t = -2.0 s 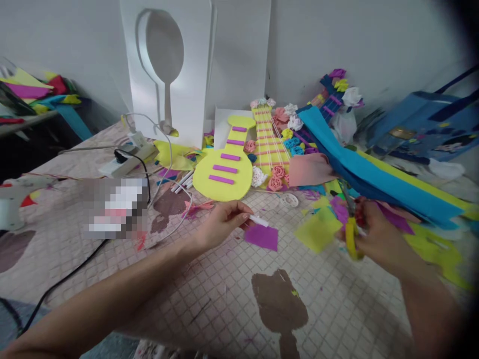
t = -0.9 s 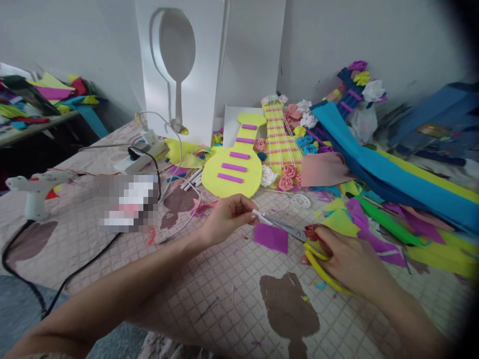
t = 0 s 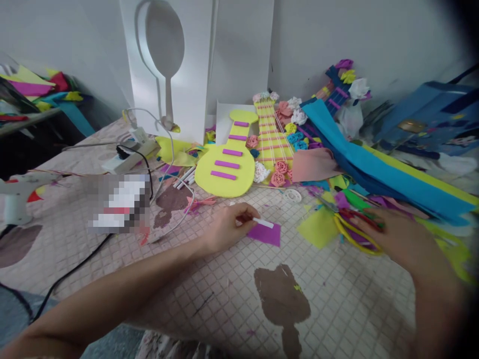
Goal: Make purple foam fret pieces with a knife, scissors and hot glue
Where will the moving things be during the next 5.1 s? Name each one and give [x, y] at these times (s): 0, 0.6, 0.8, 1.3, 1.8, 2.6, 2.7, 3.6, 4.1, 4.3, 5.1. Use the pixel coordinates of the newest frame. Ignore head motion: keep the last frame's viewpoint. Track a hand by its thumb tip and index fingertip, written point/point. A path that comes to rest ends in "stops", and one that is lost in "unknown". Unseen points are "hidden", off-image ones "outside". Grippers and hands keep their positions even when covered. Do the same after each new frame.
narrow white foam strip: [263, 222] [264, 232] [264, 232] [267, 234] [267, 235] hidden hidden hidden [262, 235] stops
left hand: [254, 224]/[258, 220] [258, 232]/[262, 233] [260, 231]/[261, 234] [259, 230]/[262, 233] [259, 232]/[261, 232] [259, 226]/[261, 227] [263, 228]/[265, 227] [263, 236]/[264, 231] [246, 245]/[245, 229] [260, 249]/[262, 230] [261, 240]/[261, 234]
right hand: [351, 219]/[356, 214] [276, 233]/[270, 236] [275, 234]/[271, 238] [278, 242]/[268, 234] [274, 243]/[269, 234] [276, 231]/[272, 233] [276, 231]/[272, 233] [273, 236]/[270, 235] [270, 243]/[269, 232] [271, 244]/[269, 234] [272, 241]/[272, 241]

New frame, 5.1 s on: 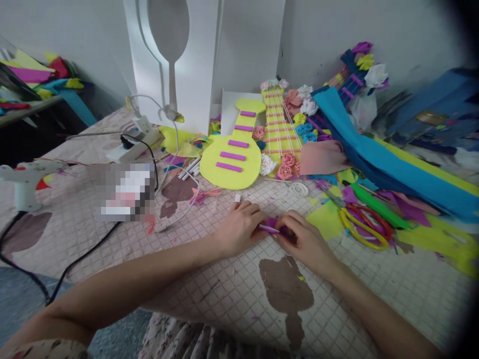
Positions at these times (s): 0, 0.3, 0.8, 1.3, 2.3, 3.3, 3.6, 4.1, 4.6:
small purple rectangular sheet: [271, 226] [273, 225] [268, 227] [273, 200] stops
narrow white foam strip: [269, 228] [272, 232] [269, 230] [273, 196] stops
wider white foam strip: [237, 198] [237, 198] [238, 200] [247, 210] [271, 236] [268, 238] stops
green and black utility knife: [378, 205] [378, 205] [378, 205] [378, 205] hidden [336, 187] [325, 192] [313, 198] [309, 200]
left hand: [267, 232]/[266, 226] [267, 231]/[265, 229] [240, 206]/[231, 205] [244, 207]/[245, 205] [263, 236]/[268, 236] [258, 227]/[264, 224] stops
right hand: [278, 233]/[277, 233] [278, 234]/[278, 234] [282, 226]/[278, 225] [325, 208]/[323, 209] [347, 187]/[348, 185] [338, 201]/[331, 195] [332, 202]/[321, 191] [323, 207]/[307, 192] [317, 208]/[304, 193]

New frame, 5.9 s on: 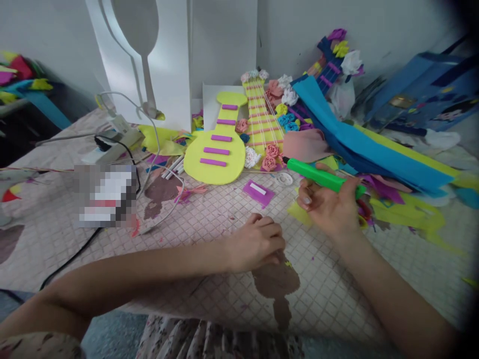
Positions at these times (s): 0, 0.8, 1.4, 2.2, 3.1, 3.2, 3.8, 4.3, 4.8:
green and black utility knife: [324, 177] [332, 185] [321, 196] [319, 196] [318, 194] [317, 194] [314, 205] [306, 227] [304, 238]
left hand: [281, 263]/[278, 253] [245, 204]/[245, 209] [218, 222]/[215, 228] [200, 286]/[196, 289] [187, 197]/[186, 192] [186, 201]/[186, 201] [214, 199]/[219, 194] [250, 244]/[252, 242] [248, 251]/[255, 243]
right hand: [357, 173]/[319, 174] [338, 185]/[328, 179] [314, 197]/[311, 191] [312, 198]/[310, 191] [313, 197]/[309, 190] [311, 197]/[308, 190] [302, 198]/[300, 197] [282, 227]/[277, 214] [278, 235]/[265, 220]

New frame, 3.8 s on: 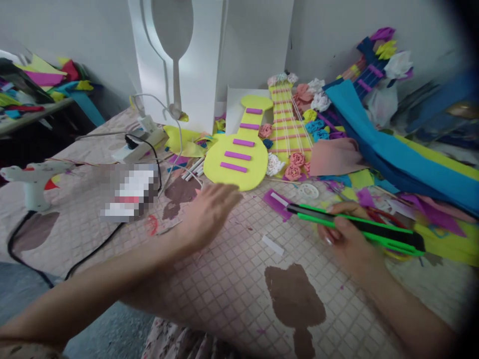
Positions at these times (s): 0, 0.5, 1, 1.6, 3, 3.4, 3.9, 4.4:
green and black utility knife: [354, 228] [343, 253] [339, 266] [333, 265] [347, 240] [349, 245] [344, 267] [342, 269]
left hand: [236, 207]/[241, 202] [273, 261]/[273, 259] [269, 269]/[276, 260] stops
right hand: [339, 218]/[335, 216] [310, 248]/[305, 232] [304, 256]/[291, 237] [298, 256]/[285, 235] [355, 232]/[317, 219] [341, 236]/[314, 222] [301, 253]/[290, 235] [298, 256]/[284, 238]

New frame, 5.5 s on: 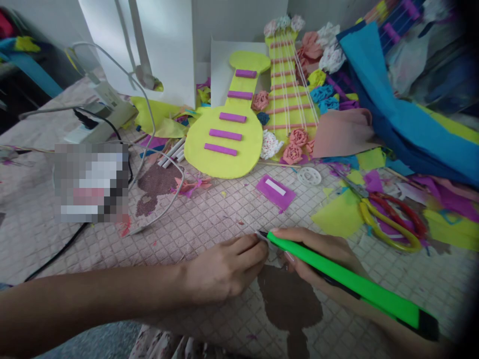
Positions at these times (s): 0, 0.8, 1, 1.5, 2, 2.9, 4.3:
green and black utility knife: [348, 280] [354, 285] [356, 287] [364, 300] [365, 295] [347, 278] [380, 254]
left hand: [261, 271]/[267, 258] [260, 270]/[269, 256] [260, 270]/[269, 257] [260, 269]/[268, 256] [260, 271]/[268, 256] [259, 273]/[266, 259] [265, 237]/[262, 234]
right hand: [291, 254]/[275, 236] [297, 259]/[281, 238] [297, 261]/[282, 240] [314, 273]/[298, 252] [303, 263]/[290, 241] [292, 256]/[277, 236] [328, 231]/[319, 214]

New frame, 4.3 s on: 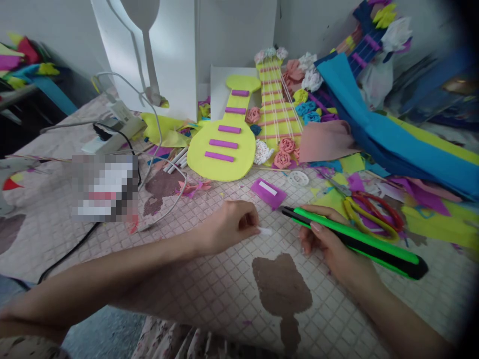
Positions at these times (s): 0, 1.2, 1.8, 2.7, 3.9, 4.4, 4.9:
small purple rectangular sheet: [268, 192] [268, 192] [268, 192] [283, 180] [289, 181] [289, 181] [293, 168]
wider white foam strip: [263, 231] [276, 212] [288, 200] hidden hidden [266, 197] [266, 197]
green and black utility knife: [356, 240] [319, 224] [335, 213] [363, 193] [425, 164] [375, 175] [375, 175]
left hand: [259, 231]/[256, 228] [181, 150]/[185, 153] [190, 143]/[188, 122] [272, 181]/[278, 171] [289, 192]/[294, 179] [273, 175]/[280, 172] [274, 168]/[280, 168]
right hand: [313, 223]/[306, 210] [285, 210]/[291, 192] [300, 198]/[311, 179] [347, 184]/[354, 164] [399, 183]/[401, 182] [386, 181]/[378, 174] [306, 186]/[297, 183]

